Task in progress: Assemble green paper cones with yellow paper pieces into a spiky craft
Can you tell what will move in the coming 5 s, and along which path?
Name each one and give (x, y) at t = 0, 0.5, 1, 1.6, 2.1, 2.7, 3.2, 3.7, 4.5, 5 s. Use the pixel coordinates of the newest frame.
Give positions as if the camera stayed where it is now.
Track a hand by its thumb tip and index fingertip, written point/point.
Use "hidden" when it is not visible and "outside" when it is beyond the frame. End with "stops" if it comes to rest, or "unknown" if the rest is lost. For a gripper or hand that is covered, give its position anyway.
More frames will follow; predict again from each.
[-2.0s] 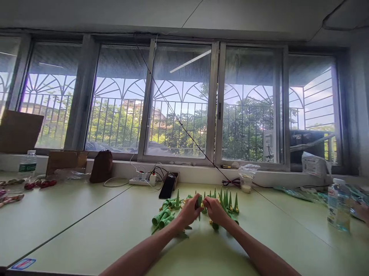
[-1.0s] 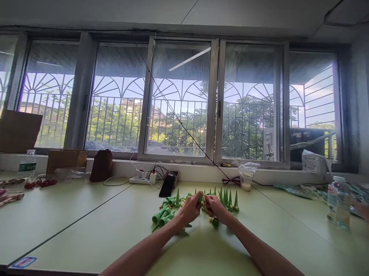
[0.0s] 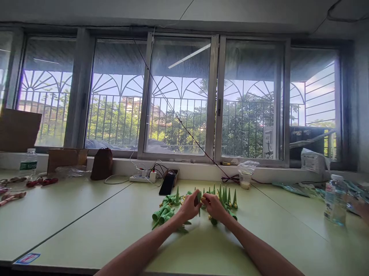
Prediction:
left hand: (200, 205)/(201, 199) (201, 203)/(201, 197) (201, 201)/(201, 197) (203, 202)/(203, 198) (202, 196)/(202, 196) (204, 196)/(200, 198) (203, 198)/(201, 198) (199, 199)/(201, 200) stops

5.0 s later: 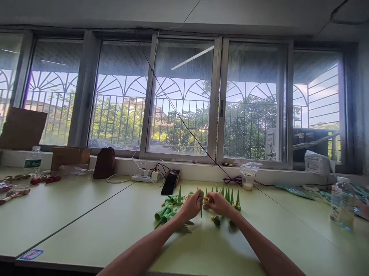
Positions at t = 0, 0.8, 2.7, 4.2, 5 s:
green paper cone with yellow strips: (201, 200) (203, 203) (184, 186) (182, 180) (176, 176)
left hand: (202, 198)/(203, 198) (203, 200)/(205, 200) (186, 188)/(187, 187) (185, 183)/(185, 181) (180, 175)/(179, 175)
right hand: (207, 205)/(208, 205) (211, 217)/(211, 217) (193, 209)/(187, 202) (178, 208)/(171, 209) (158, 214)/(158, 213)

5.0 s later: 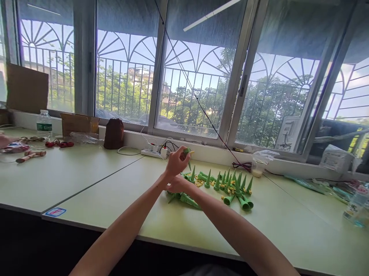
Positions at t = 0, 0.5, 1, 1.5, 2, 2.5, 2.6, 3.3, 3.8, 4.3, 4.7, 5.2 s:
green paper cone with yellow strips: (185, 154) (187, 155) (185, 155) (197, 168) (198, 170) stops
left hand: (190, 154)/(189, 153) (192, 156)/(191, 156) (189, 157)/(187, 157) (199, 170)/(199, 168) (201, 172)/(200, 171) (201, 173)/(199, 172) stops

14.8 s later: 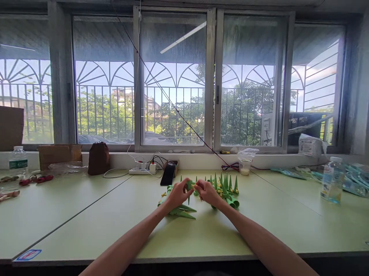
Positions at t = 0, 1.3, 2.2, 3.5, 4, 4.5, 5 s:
left hand: (194, 190)/(192, 185) (194, 190)/(192, 184) (193, 190)/(192, 184) (196, 188)/(194, 183) (196, 190)/(195, 183) (196, 191)/(196, 185) (197, 194)/(198, 181)
right hand: (195, 186)/(197, 190) (195, 186)/(197, 190) (195, 185)/(196, 190) (195, 186)/(198, 188) (196, 186)/(199, 192) (195, 186)/(195, 183) (194, 186)/(194, 182)

